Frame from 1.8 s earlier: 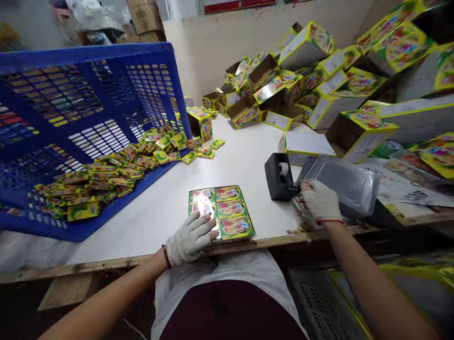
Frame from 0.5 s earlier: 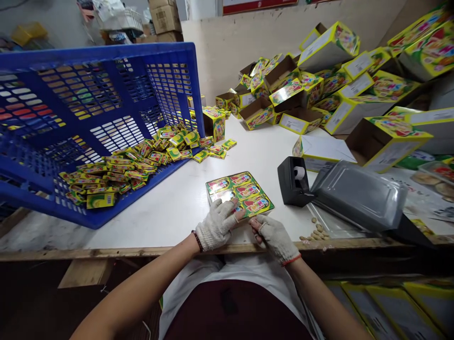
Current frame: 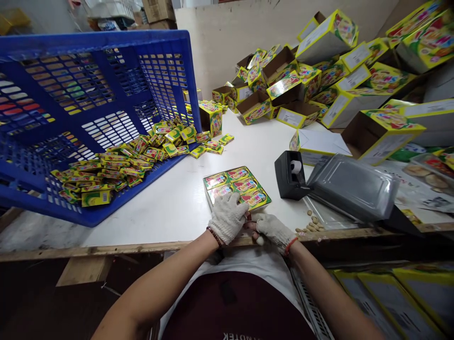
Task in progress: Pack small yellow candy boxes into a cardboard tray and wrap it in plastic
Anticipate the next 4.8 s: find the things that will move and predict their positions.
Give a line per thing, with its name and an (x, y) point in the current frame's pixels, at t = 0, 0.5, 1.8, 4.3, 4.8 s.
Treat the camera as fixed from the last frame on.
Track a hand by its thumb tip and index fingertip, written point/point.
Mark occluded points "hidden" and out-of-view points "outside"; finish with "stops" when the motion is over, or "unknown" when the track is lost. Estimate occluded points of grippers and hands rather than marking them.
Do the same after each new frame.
filled, plastic-covered candy tray: (237, 192) (233, 187) (235, 184) (407, 133) hidden
left hand: (246, 212)/(245, 211) (210, 183)/(214, 177) (227, 211)/(233, 212) unknown
right hand: (243, 223)/(250, 224) (252, 187)/(254, 182) unknown

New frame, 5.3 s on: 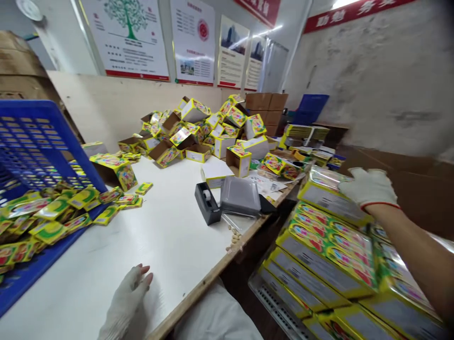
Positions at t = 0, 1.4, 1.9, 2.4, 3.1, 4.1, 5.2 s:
open yellow cardboard tray: (216, 174) (182, 174) (168, 194) (73, 263) (73, 263) (73, 263) (157, 243)
large blue plastic crate: (32, 189) (32, 189) (32, 189) outside outside outside outside
left hand: (151, 270)/(150, 267) (153, 266)/(158, 255) (155, 261)/(151, 247) (5, 332)/(6, 326) (38, 305)/(30, 307) (72, 339)/(30, 325) outside/(65, 320)
right hand: (321, 180)/(324, 173) (166, 227)/(158, 214) (174, 207)/(168, 207) unknown

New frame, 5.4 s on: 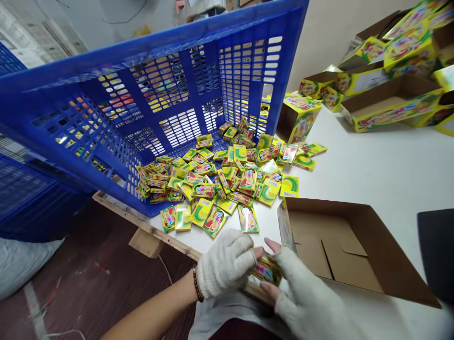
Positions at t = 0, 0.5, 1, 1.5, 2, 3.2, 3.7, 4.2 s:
open yellow cardboard tray: (344, 247) (344, 247) (344, 247) (344, 247) (344, 247) (344, 247) (337, 259) (339, 280)
stack of small yellow candy boxes: (265, 271) (272, 280) (253, 261) (248, 259) (241, 259) (248, 258) (310, 271) (297, 292)
left hand: (249, 262)/(260, 247) (256, 230)/(246, 211) (216, 227)/(213, 213) (231, 235)/(230, 241) (229, 241)/(234, 241) (220, 215)/(234, 215) (287, 247)/(273, 226) (276, 248)/(277, 235)
right hand: (276, 275)/(265, 246) (289, 290)/(272, 282) (265, 267)/(251, 254) (270, 272)/(255, 268) (255, 267)/(241, 250) (259, 272)/(251, 235) (302, 260)/(297, 267) (285, 262)/(285, 279)

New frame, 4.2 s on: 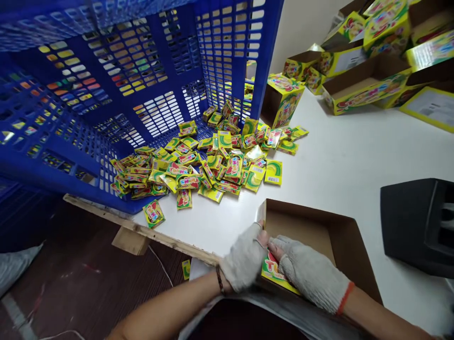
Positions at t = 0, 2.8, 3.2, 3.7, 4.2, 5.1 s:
open yellow cardboard tray: (316, 253) (297, 240) stops
stack of small yellow candy boxes: hidden (264, 185) (239, 201) (222, 206) (224, 221) (212, 213)
left hand: (261, 232)/(262, 219) (245, 169)/(233, 168) (221, 195)/(229, 192) (197, 200)/(195, 199) (188, 210)/(179, 201) (175, 191)/(181, 187)
right hand: (269, 243)/(270, 258) (279, 183)/(266, 181) (251, 198)/(238, 194) (216, 214)/(219, 209) (233, 223)/(227, 214) (205, 223)/(206, 214)

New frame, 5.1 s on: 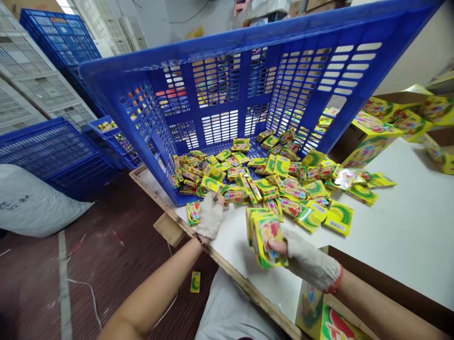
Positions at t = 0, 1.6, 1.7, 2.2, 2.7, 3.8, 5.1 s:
open yellow cardboard tray: (365, 304) outside outside (376, 323) stops
stack of small yellow candy boxes: (266, 237) hidden (367, 311) (348, 300) (354, 306) stops
small bunch of yellow candy boxes: hidden hidden hidden (276, 210) (421, 289) outside hidden
stack of small yellow candy boxes: hidden hidden hidden hidden hidden (312, 218) (295, 220)
left hand: (226, 199)/(230, 197) (324, 272)/(318, 255) (330, 278)/(319, 256) (293, 230)/(284, 213) (350, 269)/(412, 284) (305, 229)/(316, 221) (262, 202)/(264, 207)

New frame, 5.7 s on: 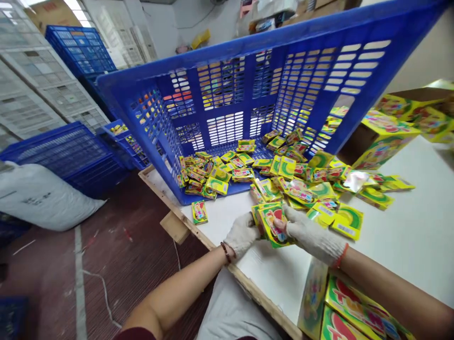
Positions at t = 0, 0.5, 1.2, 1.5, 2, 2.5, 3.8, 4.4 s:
open yellow cardboard tray: (358, 307) (358, 307) (358, 307) (358, 307) (358, 307) (358, 307) outside outside
stack of small yellow candy boxes: (273, 224) (261, 240) (263, 248) (263, 243) (265, 230) hidden (371, 287) (365, 282)
left hand: (266, 223)/(264, 218) (224, 226)/(217, 200) (261, 196)/(264, 195) (256, 198)/(259, 194) (257, 207)/(259, 202) (237, 201)/(250, 202) outside/(391, 339) outside/(376, 304)
right hand: (269, 221)/(271, 218) (252, 239)/(254, 232) (276, 260)/(260, 224) (276, 253)/(268, 230) (269, 243)/(261, 208) unknown

